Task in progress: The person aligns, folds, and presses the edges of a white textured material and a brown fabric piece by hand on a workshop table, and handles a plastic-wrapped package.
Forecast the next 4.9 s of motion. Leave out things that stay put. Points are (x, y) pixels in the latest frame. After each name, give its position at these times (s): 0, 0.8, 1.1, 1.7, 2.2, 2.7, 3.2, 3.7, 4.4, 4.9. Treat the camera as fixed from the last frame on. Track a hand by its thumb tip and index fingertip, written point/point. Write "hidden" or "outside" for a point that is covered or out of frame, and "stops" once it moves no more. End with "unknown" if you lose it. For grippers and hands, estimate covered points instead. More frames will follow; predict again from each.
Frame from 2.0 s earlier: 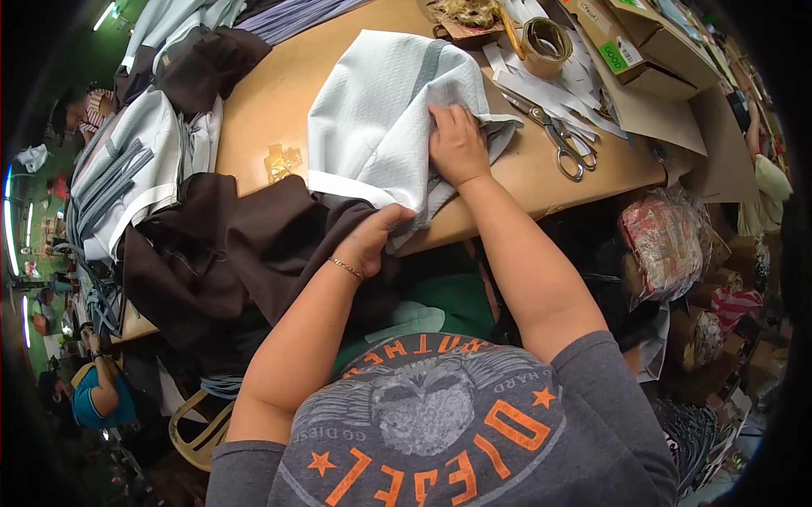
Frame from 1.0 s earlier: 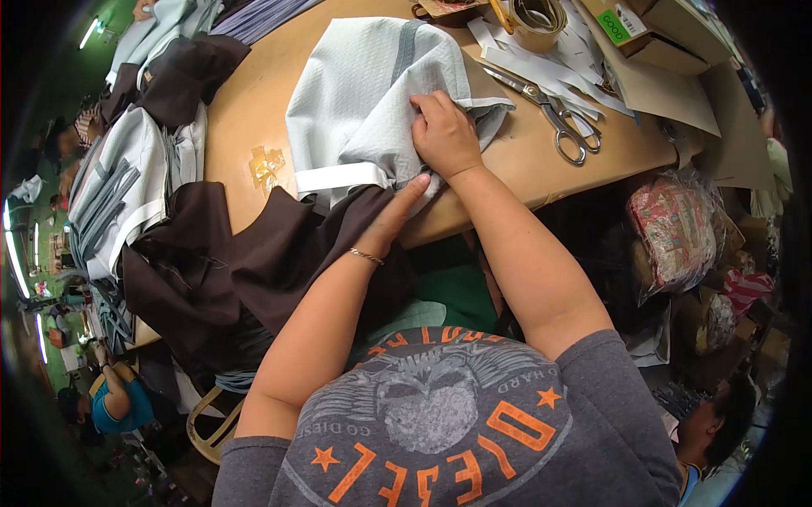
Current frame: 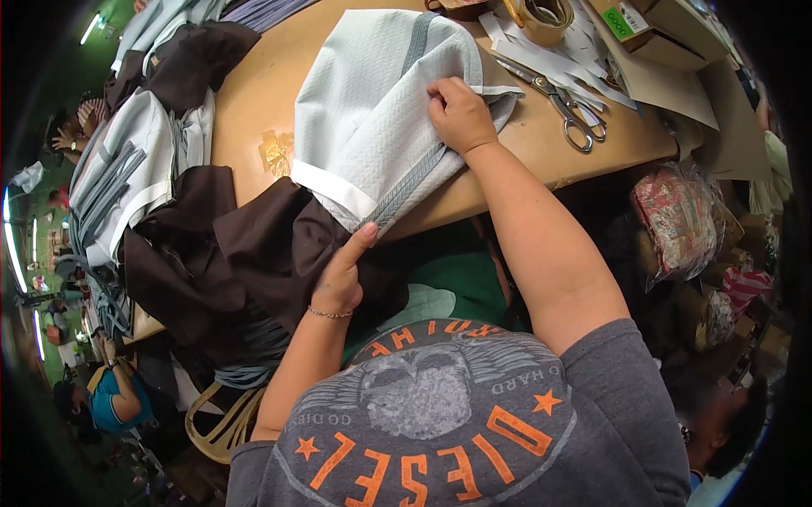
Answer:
white textured bag with attached brown lining: (362, 152) (342, 169) (296, 178) (289, 203) (342, 158) (324, 174) (306, 138) (309, 159) (316, 161) (313, 167)
left hand: (374, 226)/(372, 208) (282, 385)/(287, 345) (191, 362)/(177, 323) (272, 295)/(274, 254) (393, 182)/(386, 150) (382, 197)/(370, 184) (372, 175)/(353, 152) (323, 243)/(315, 250) (315, 275)/(306, 261) (398, 286)/(395, 290)
right hand: (434, 99)/(433, 94) (304, 114)/(338, 68) (240, 154)/(227, 93) (460, 139)/(458, 147) (428, 163)/(445, 167) (424, 233)/(423, 232) (396, 234)/(406, 239) (394, 246)/(412, 235) (405, 257)/(403, 236) (398, 263)/(398, 248)

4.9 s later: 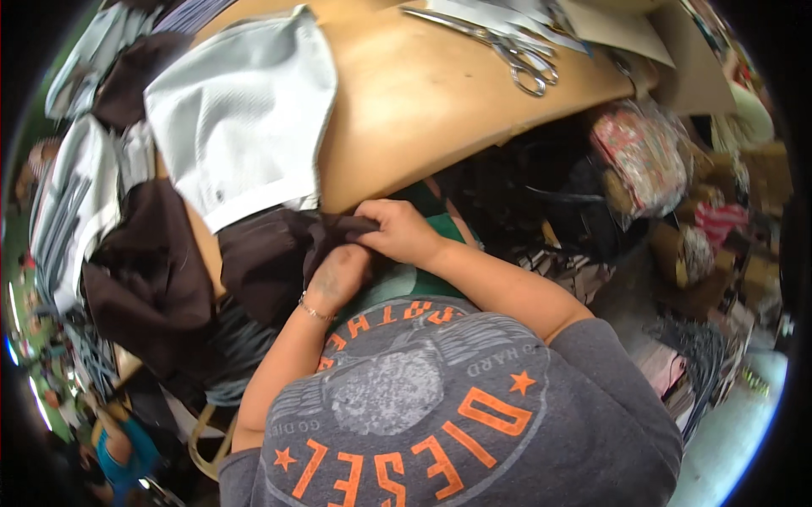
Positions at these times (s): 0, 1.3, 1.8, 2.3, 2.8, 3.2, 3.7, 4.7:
white textured bag with attached brown lining: (254, 155) (253, 193) (238, 201) (235, 201) (287, 141) (273, 157) (279, 150) (241, 187)
left hand: (364, 264)/(362, 269) (300, 210)/(299, 191) (258, 227)/(259, 203) (215, 225)/(216, 204) (263, 156)/(268, 139) (297, 229)/(299, 206) (308, 252)/(310, 224) (275, 287)/(282, 221)
right hand: (359, 240)/(357, 224) (334, 348)/(320, 326) (337, 26)/(324, 10) (359, 51)/(361, 43) (363, 66)/(373, 64) (317, 139)/(327, 122) (274, 189)/(265, 188) (258, 203)/(269, 188)

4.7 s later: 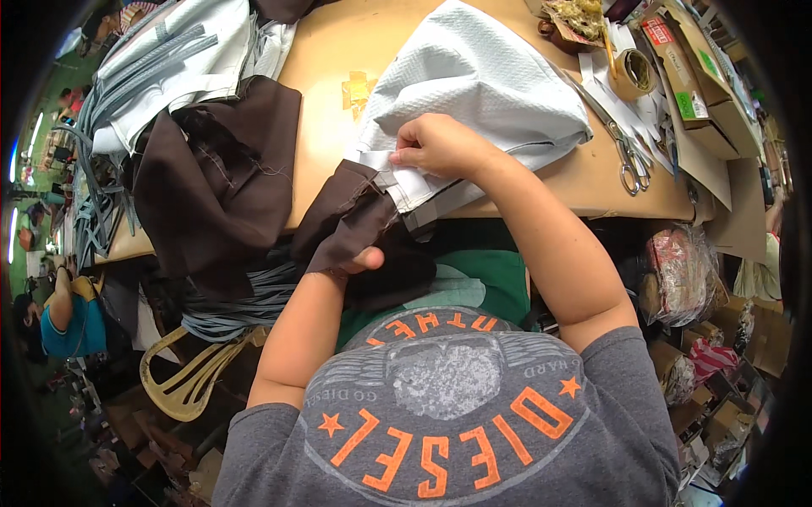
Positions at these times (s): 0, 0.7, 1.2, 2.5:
left hand: (394, 243)/(417, 190) (388, 176)/(416, 176) (392, 178)/(423, 176) (387, 183)/(420, 181)
right hand: (393, 162)/(404, 155) (469, 184)/(459, 176) (464, 195)/(465, 186) (447, 215)/(431, 206)

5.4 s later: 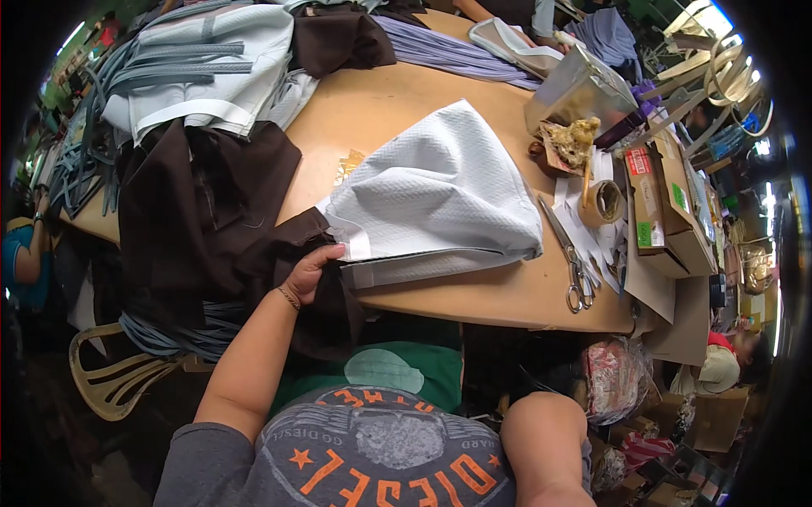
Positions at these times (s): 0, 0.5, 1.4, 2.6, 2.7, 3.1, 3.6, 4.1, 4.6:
white textured bag with attached brown lining: (393, 218) (385, 210) (389, 229) stops
left hand: (335, 248)/(357, 249) (350, 243)/(360, 244) (355, 260)/(369, 266) (353, 277)/(340, 258) (351, 281)/(335, 257) (351, 284)/(333, 251) (357, 293)/(334, 251) (358, 294)/(335, 250) (362, 291)/(337, 245)

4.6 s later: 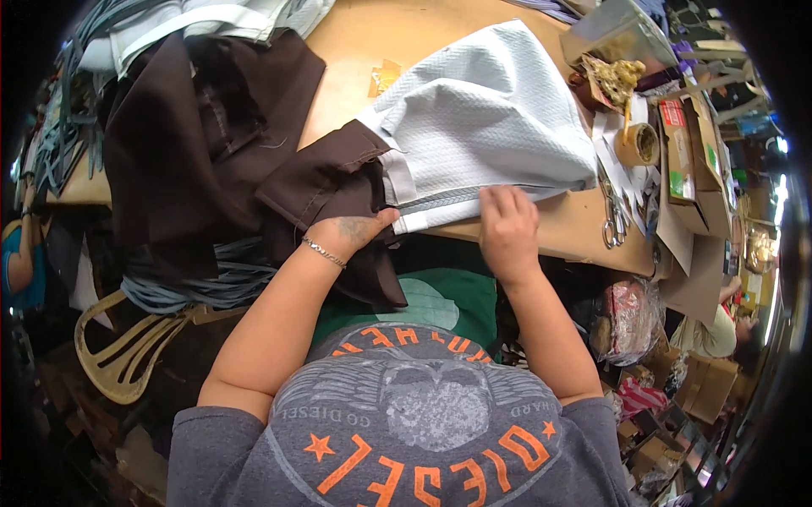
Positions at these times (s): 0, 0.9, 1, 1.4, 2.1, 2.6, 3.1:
left hand: (401, 216)/(368, 165) (398, 223)/(372, 168) (398, 225)/(373, 169) (392, 229)/(366, 179) (388, 165)/(401, 163) (379, 220)/(377, 203) (396, 204)/(376, 183)
right hand: (478, 215)/(480, 192) (405, 247)/(399, 207) (402, 245)/(396, 205) (430, 242)/(452, 199) (483, 155)/(487, 155) stops

